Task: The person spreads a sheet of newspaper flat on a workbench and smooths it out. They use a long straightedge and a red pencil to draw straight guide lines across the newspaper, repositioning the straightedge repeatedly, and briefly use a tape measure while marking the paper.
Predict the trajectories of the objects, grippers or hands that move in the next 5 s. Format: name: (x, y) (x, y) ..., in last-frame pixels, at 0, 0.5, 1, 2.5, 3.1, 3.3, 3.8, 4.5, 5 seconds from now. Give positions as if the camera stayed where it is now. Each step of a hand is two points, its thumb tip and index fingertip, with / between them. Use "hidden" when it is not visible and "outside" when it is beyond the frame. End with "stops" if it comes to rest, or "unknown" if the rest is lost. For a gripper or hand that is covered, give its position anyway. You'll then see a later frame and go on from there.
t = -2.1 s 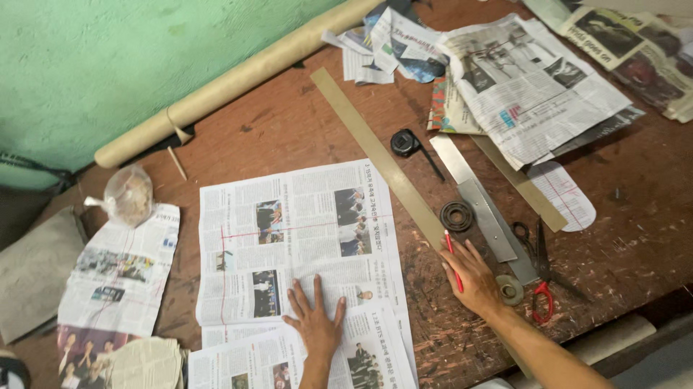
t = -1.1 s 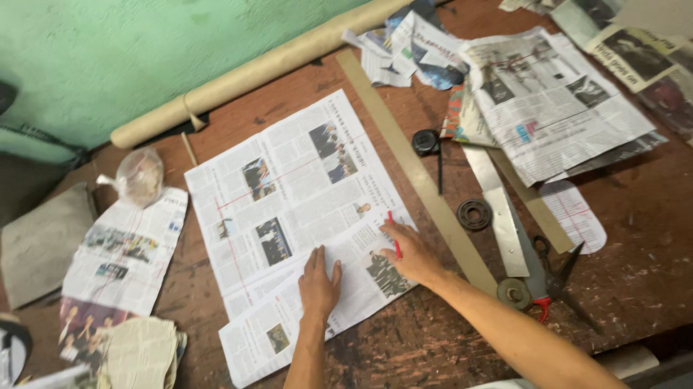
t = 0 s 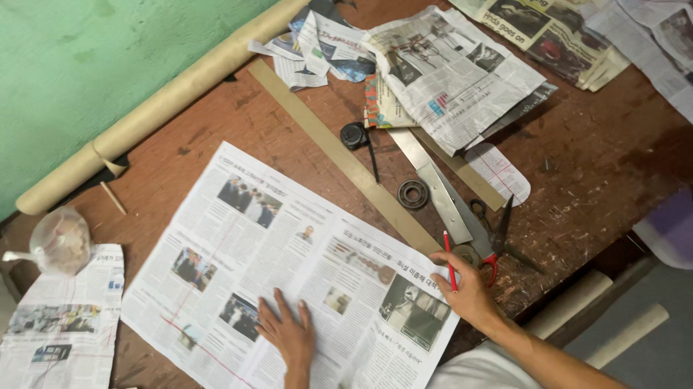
large newspaper sheet with red lines: (284, 290) (267, 272) (268, 263) stops
red pencil: (450, 261) (486, 253) (507, 201) (381, 161) (407, 238) (455, 246) (382, 276) (361, 253) (343, 280)
newspaper pattern piece with black lines: (457, 76) (457, 76) (457, 76) (435, 89) (312, 234) (334, 248) (308, 299) (301, 305) (286, 316)
left hand: (302, 303)/(275, 290) (268, 277)/(242, 257) (270, 280)/(244, 260) (335, 250)/(285, 217) (264, 353)/(257, 323) (284, 376)/(277, 363) outside outside outside
right hand: (431, 278)/(431, 257) (476, 258)/(469, 246) (483, 201)/(485, 187) (374, 179)/(369, 182) (394, 279)/(380, 258) (426, 266)/(419, 242) (367, 303)/(360, 279) (343, 277)/(337, 263) (343, 313)/(328, 287)

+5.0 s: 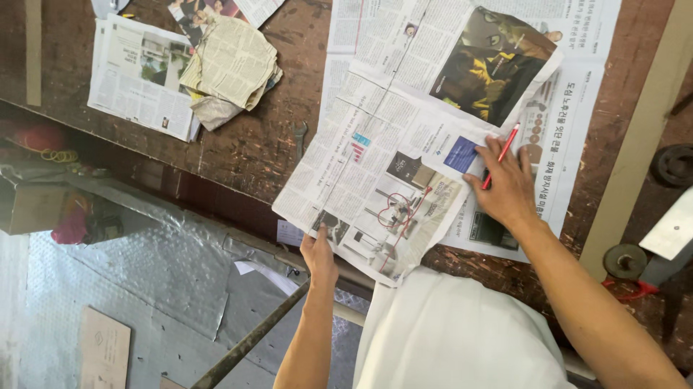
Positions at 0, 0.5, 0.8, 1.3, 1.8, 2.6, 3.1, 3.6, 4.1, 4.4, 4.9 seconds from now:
red pencil: (500, 157) (524, 153) (605, 186) (655, 267) outside outside outside outside (561, 217) (508, 239) (570, 121)
newspaper pattern piece with black lines: (417, 130) (419, 119) (413, 114) (361, 53) (462, 61) (457, 83) (464, 52) (471, 46) stops
black tape measure: outside outside outside outside outside outside outside outside (516, 225) (466, 256) (330, 161)
left hand: (323, 224)/(324, 217) (312, 200)/(309, 189) (280, 162)/(295, 159) (285, 58)/(291, 50) (485, 194)/(511, 184) (456, 221)/(451, 181) (448, 183)/(445, 141) (493, 199)/(502, 162) (517, 244)/(540, 191) (477, 269)/(485, 227) (342, 161)/(346, 148)
right hand: (465, 178)/(479, 147) (482, 171)/(498, 139) (555, 189)/(575, 167) (612, 251)/(626, 240) (669, 314)/outside (687, 224)/outside (685, 56)/outside outside (523, 237)/(532, 211) (476, 262)/(476, 244) (522, 150)/(528, 136)

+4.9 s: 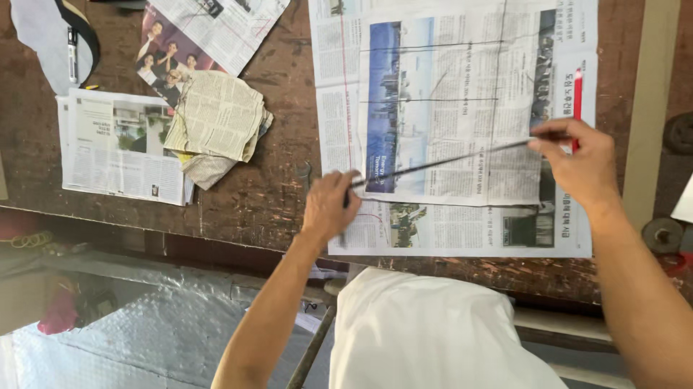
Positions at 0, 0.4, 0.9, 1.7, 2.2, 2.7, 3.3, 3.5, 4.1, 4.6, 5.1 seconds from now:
red pencil: (577, 110) (563, 144) (569, 197) (574, 219) (583, 246) (579, 265) (583, 259) (584, 258) (680, 293) (668, 290) (621, 283)
black tape measure: (342, 194) (321, 115) (331, 104) (332, 102) (371, 98) (368, 106) (365, 103) (368, 107) (419, 244) (407, 234) (406, 233)
left hand: (354, 192)/(355, 178) (336, 116)/(332, 110) (341, 103)/(337, 99) (344, 101)/(339, 97) (386, 99)/(380, 95) (383, 107)/(378, 104) (380, 104)/(375, 100) (386, 109)/(382, 106) (435, 245)/(430, 242) (423, 238)/(417, 235) (422, 235)/(415, 234)
right hand: (535, 146)/(538, 132) (510, 161)/(548, 121) (519, 205)/(557, 172) (524, 221)/(563, 191) (535, 243)/(580, 216) (535, 258)/(576, 237) (536, 252)/(578, 229) (546, 250)/(585, 229) outside/(679, 265) (668, 286)/(658, 261) (594, 269)/(596, 258)

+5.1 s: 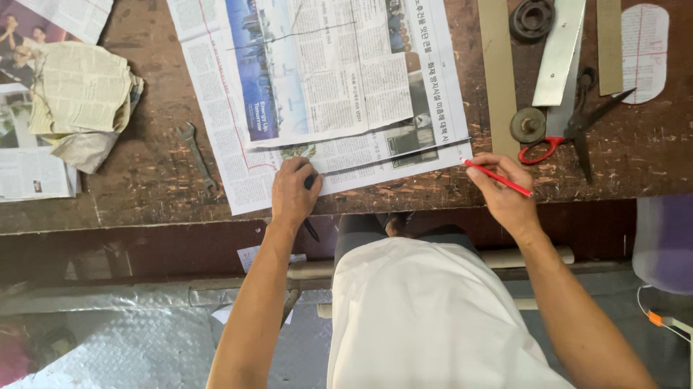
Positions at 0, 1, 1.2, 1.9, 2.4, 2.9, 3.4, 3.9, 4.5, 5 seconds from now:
red pencil: (497, 178) (457, 171) (455, 169) (476, 177) (499, 189) (502, 186) (504, 189) (490, 185) (446, 165) (463, 167)
black tape measure: (306, 179) (306, 177) (306, 177) (260, 144) (243, 108) (268, 126) (310, 178) stops
left hand: (319, 177)/(312, 176) (320, 175)/(313, 176) (319, 175)/(313, 175) (275, 139)/(269, 137) (259, 106)/(252, 102) (285, 126)/(281, 122) (322, 176)/(315, 175) stops
right hand: (472, 171)/(475, 161) (441, 167)/(436, 156) (438, 164)/(436, 154) (457, 172)/(453, 161) (480, 183)/(477, 169) (483, 180)/(480, 167) (487, 183)/(484, 170) (472, 179)/(468, 167) (431, 164)/(427, 150) (447, 164)/(444, 149)

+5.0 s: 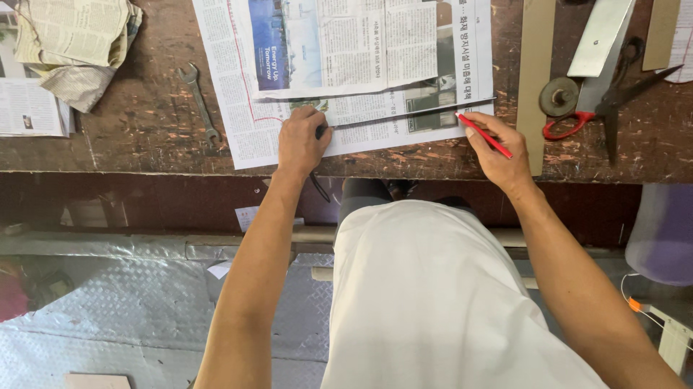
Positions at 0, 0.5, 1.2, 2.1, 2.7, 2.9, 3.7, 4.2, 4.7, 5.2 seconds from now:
red pencil: (484, 136) (476, 132) (474, 126) (481, 128) (477, 100) (465, 88) (471, 88) (472, 90) (406, 140) (403, 134)
black tape measure: (317, 131) (317, 131) (317, 131) (315, 131) (267, 142) (272, 137) (279, 136) (280, 134) stops
left hand: (329, 129)/(322, 128) (328, 130)/(322, 127) (329, 129)/(323, 128) (328, 131)/(320, 130) (284, 140)/(275, 137) (288, 137)/(278, 135) (294, 134)/(285, 133) stops
right hand: (467, 131)/(466, 115) (461, 129)/(460, 112) (459, 125)/(456, 111) (464, 126)/(458, 116) (450, 111)/(447, 88) (440, 104)/(438, 86) (447, 100)/(444, 83) (444, 101)/(444, 84) (395, 137)/(386, 123) (386, 135)/(381, 123)

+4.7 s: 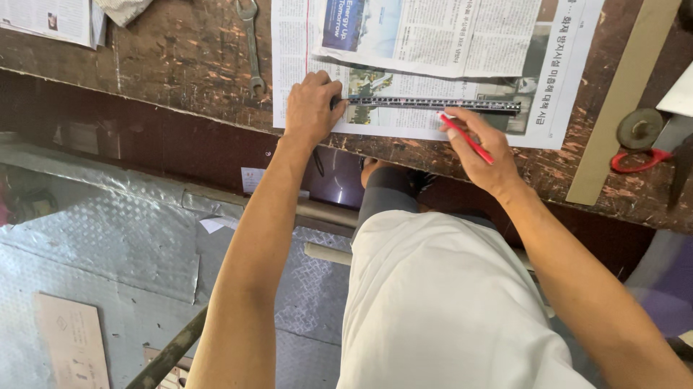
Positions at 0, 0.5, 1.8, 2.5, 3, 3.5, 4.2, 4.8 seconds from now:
red pencil: (467, 138) (465, 131) (394, 123) (389, 122) (393, 120) (570, 16) outside outside
newspaper pattern piece with black lines: (433, 16) (433, 16) (433, 16) (433, 16) (433, 16) (433, 16) outside outside
black tape measure: (330, 102) (332, 104) (336, 103) (340, 104) (340, 107) (334, 135) outside outside
left hand: (345, 103)/(336, 98) (346, 103)/(337, 98) (348, 104)/(343, 96) (350, 104)/(346, 94) (348, 107)/(343, 100) (348, 128)/(340, 120) outside outside
right hand: (457, 132)/(449, 115) (447, 128)/(444, 114) (381, 123)/(375, 108) (376, 123)/(367, 109) (379, 122)/(372, 110) (539, 18)/outside outside unknown

